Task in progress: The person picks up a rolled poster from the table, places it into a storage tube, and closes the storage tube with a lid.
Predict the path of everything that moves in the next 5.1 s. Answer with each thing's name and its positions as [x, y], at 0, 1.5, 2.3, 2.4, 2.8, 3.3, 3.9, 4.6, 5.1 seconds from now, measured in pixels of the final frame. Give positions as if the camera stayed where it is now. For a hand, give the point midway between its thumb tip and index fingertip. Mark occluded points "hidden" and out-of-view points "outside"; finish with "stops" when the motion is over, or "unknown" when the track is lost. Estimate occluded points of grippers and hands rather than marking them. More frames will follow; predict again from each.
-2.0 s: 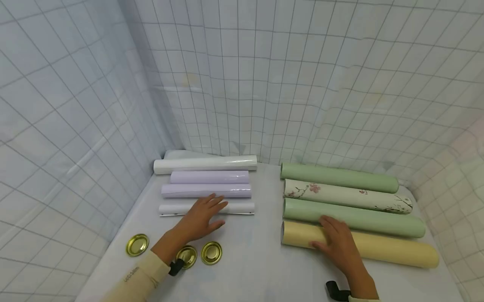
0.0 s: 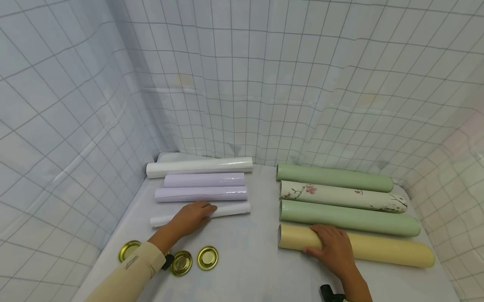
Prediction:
white rolled poster: [200, 215] [202, 217] [201, 220] [201, 219] [201, 220] [212, 223] [219, 228] [231, 231] [237, 232]
yellow storage tube: [356, 247] [357, 246] [354, 251] [354, 251] [347, 250] [343, 251] stops
left hand: [206, 214] [204, 218] [204, 222] [203, 221] [206, 222] [215, 225] [221, 231] [239, 235] [248, 237]
right hand: [299, 239] [301, 239] [302, 244] [301, 244] [295, 244] [290, 246] [291, 244] [288, 247] [287, 248]

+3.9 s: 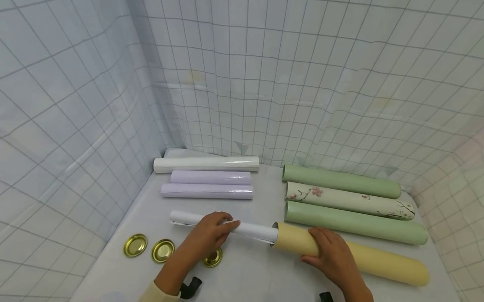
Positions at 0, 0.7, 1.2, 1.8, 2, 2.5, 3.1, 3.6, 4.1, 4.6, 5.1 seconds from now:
white rolled poster: [225, 226] [238, 230] [244, 231] [245, 234] [244, 236] [245, 235] [252, 236] [258, 239] stops
left hand: [227, 229] [245, 234] [254, 237] [254, 238] [250, 238] [231, 236] [238, 236] [245, 238] [246, 240] stops
right hand: [297, 246] [294, 248] [292, 249] [292, 249] [292, 249] [291, 250] [290, 250] [289, 251] stops

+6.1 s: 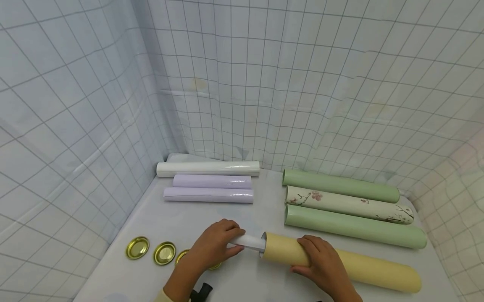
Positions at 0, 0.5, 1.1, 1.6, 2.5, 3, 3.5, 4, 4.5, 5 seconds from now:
left hand: [237, 241] [243, 242] [224, 238] [226, 240] [247, 247] [252, 249] [239, 244] [221, 242] [202, 249] [190, 256]

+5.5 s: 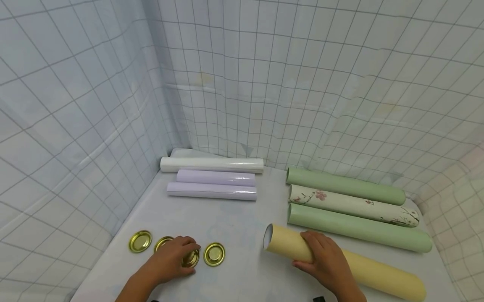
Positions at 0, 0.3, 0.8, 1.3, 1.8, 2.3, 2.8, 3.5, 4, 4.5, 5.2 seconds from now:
gold metal lid: [190, 257] [191, 256] [198, 245] [211, 241] [226, 242] [242, 240] [253, 241] [258, 240] [260, 241] stops
left hand: [190, 259] [191, 257] [198, 247] [210, 242] [226, 244] [242, 242] [251, 241] [254, 241] [256, 241] stops

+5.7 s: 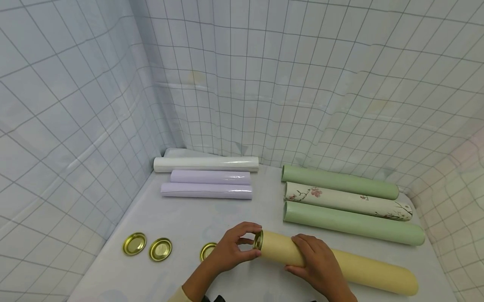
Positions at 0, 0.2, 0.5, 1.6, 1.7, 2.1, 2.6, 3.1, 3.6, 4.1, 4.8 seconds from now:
yellow storage tube: [337, 263] [338, 264] [337, 263] [336, 264] [336, 264] [336, 263] [335, 264] [335, 261] [343, 253] [355, 249] [356, 247]
gold metal lid: [258, 242] [258, 242] [258, 241] [256, 244] [257, 244] [257, 243] [256, 244] [256, 243] [266, 237] [279, 235] [280, 232]
left hand: [254, 241] [254, 241] [254, 242] [253, 243] [253, 243] [253, 242] [252, 244] [251, 241] [236, 235] [220, 227] [205, 202]
right hand: [281, 253] [280, 253] [280, 254] [279, 255] [281, 255] [300, 260] [307, 261] [305, 258] [313, 250] [323, 247] [323, 236]

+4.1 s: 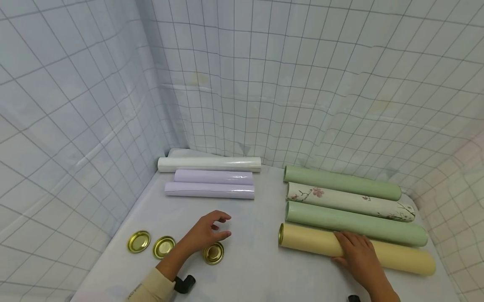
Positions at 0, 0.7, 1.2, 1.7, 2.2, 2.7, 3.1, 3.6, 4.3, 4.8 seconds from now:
left hand: [223, 226] [208, 201] [212, 193] [217, 192] [218, 192] [218, 192] [218, 192] [217, 193] [215, 197] [215, 200]
right hand: [325, 247] [325, 236] [327, 215] [319, 213] stops

